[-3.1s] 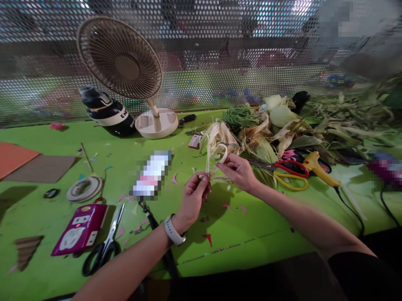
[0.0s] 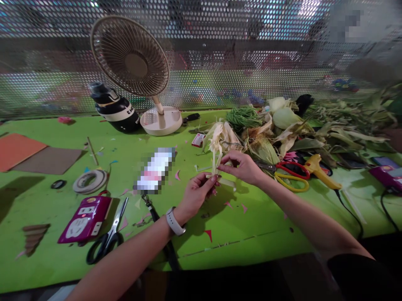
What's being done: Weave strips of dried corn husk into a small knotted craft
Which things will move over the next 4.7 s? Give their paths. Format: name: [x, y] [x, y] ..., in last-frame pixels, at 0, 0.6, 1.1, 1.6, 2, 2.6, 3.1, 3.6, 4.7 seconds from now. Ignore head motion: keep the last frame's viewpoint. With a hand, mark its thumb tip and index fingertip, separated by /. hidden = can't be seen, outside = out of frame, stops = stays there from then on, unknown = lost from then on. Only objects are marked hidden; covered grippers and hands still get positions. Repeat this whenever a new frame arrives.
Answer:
pale woven corn husk strips: [215, 170] [221, 173] [219, 173] [215, 172] [213, 170] [213, 167] [215, 169] [214, 169] [204, 165]
left hand: [219, 179]/[219, 179] [224, 183]/[222, 183] [221, 181]/[220, 183] [219, 178]/[218, 178] [215, 176]/[215, 175] [214, 176]/[216, 174] [220, 180]/[221, 180] [218, 180]/[221, 183] [207, 170]/[208, 173]
right hand: [219, 167]/[220, 166] [223, 160]/[228, 163] [226, 162]/[220, 162] [222, 168]/[218, 168] [222, 168]/[218, 168] [224, 170]/[219, 150] [224, 165]/[224, 163] [216, 171]/[219, 174] [218, 171]/[218, 178]

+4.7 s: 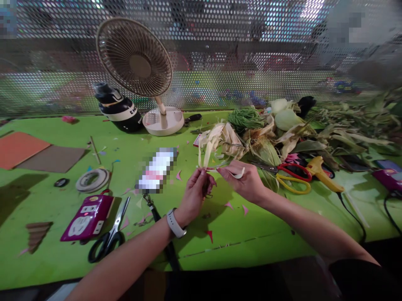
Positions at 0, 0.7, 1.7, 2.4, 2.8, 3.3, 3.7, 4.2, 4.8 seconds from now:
left hand: [209, 171]/[210, 174] [216, 178]/[214, 171] [215, 176]/[215, 178] unknown
right hand: [220, 172]/[219, 179] [198, 168]/[204, 168] [201, 172]/[205, 167] [201, 178]/[193, 167] [214, 169]/[209, 169] [215, 170]/[215, 173] [215, 170]/[218, 175] [215, 169]/[219, 175] [214, 172]/[219, 177]

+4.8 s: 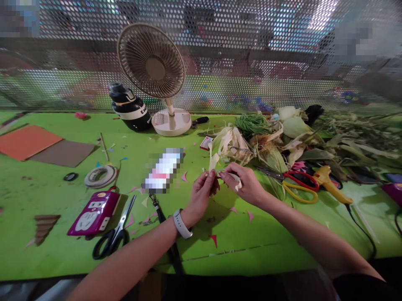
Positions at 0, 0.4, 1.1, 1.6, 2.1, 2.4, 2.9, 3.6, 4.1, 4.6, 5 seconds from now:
pale woven corn husk strips: [213, 169] [210, 168] [213, 169] [220, 172] [224, 175] [225, 175] [224, 175] [223, 172] [217, 170] [214, 169] [218, 172]
left hand: [215, 174]/[217, 183] [214, 170]/[214, 177] [219, 174]/[220, 179] [227, 182]/[226, 188] [227, 184]/[224, 193] [227, 183]/[226, 191] [229, 184]/[227, 192] [226, 181]/[224, 188] [219, 177]/[222, 179] [215, 174]/[217, 178] [222, 179]/[223, 183]
right hand: [221, 176]/[227, 180] [217, 182]/[219, 171] [226, 175]/[224, 176] [228, 166]/[230, 173] [229, 164]/[231, 173] [228, 163]/[233, 169] [229, 163]/[232, 168] [232, 170]/[233, 169] [235, 165]/[236, 165] [233, 168]/[236, 169] [228, 169]/[224, 172]

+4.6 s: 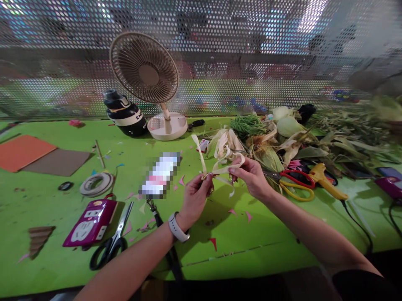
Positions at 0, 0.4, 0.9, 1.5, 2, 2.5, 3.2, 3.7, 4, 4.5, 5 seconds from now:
pale woven corn husk strips: [210, 172] [215, 174] [215, 173] [215, 174] [212, 172] [226, 187] [219, 180] [218, 178] [220, 178] [221, 180] [221, 185]
left hand: [212, 177]/[214, 181] [219, 182]/[220, 185] [219, 181]/[220, 184] [219, 181]/[218, 185] [215, 179]/[217, 182] [230, 192]/[229, 199] [224, 186]/[226, 190] [224, 184]/[224, 188] [224, 185]/[225, 189] [223, 185]/[224, 191] [227, 188]/[226, 194]
right hand: [229, 170]/[233, 171] [225, 171]/[221, 175] [224, 172]/[219, 174] [219, 176]/[217, 175] [224, 169]/[223, 164] [228, 165]/[219, 166] [227, 164]/[228, 175] [225, 170]/[227, 177] [223, 174]/[222, 176] [223, 178]/[220, 181] [219, 180]/[218, 183]

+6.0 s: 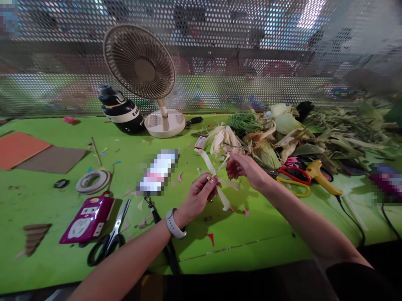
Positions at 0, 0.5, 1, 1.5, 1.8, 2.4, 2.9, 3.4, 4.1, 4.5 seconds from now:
pale woven corn husk strips: [214, 176] [220, 181] [219, 177] [221, 182] [220, 186] [221, 182] [221, 182] [221, 184] [223, 187] [222, 189]
left hand: [219, 180]/[216, 189] [223, 185]/[219, 194] [222, 182]/[220, 191] [225, 186]/[223, 195] [225, 188]/[223, 195] [225, 187]/[224, 194] [225, 186]/[223, 194] [226, 187]/[224, 194] [230, 190]/[224, 198] [231, 195]/[229, 194]
right hand: [229, 153]/[227, 163] [230, 167]/[216, 172] [231, 169]/[218, 156] [226, 170]/[221, 174] [224, 185]/[220, 186] [222, 179]/[222, 180] [221, 181]/[223, 184] [220, 181]/[223, 185] [222, 185]/[227, 190] [224, 187]/[222, 188]

